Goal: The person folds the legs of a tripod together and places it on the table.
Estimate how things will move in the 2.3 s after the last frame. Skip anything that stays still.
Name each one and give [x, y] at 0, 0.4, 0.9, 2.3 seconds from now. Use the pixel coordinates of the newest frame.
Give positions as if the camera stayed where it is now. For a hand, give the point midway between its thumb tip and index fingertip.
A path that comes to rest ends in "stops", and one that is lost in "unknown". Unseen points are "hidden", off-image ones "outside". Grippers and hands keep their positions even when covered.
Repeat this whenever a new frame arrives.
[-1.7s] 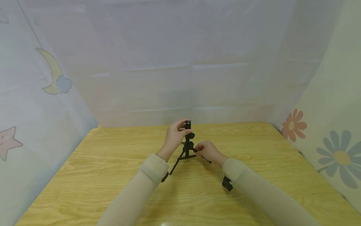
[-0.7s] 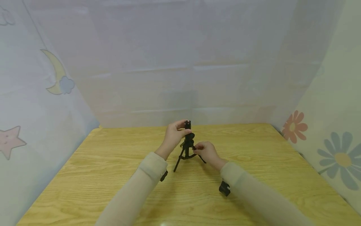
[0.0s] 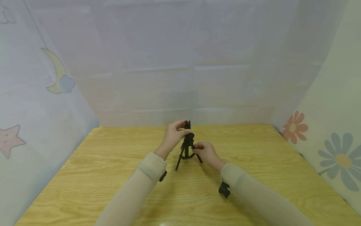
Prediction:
left hand: [194, 125] [195, 125] [195, 125] [189, 139]
right hand: [196, 150] [197, 149] [196, 149] [200, 158]

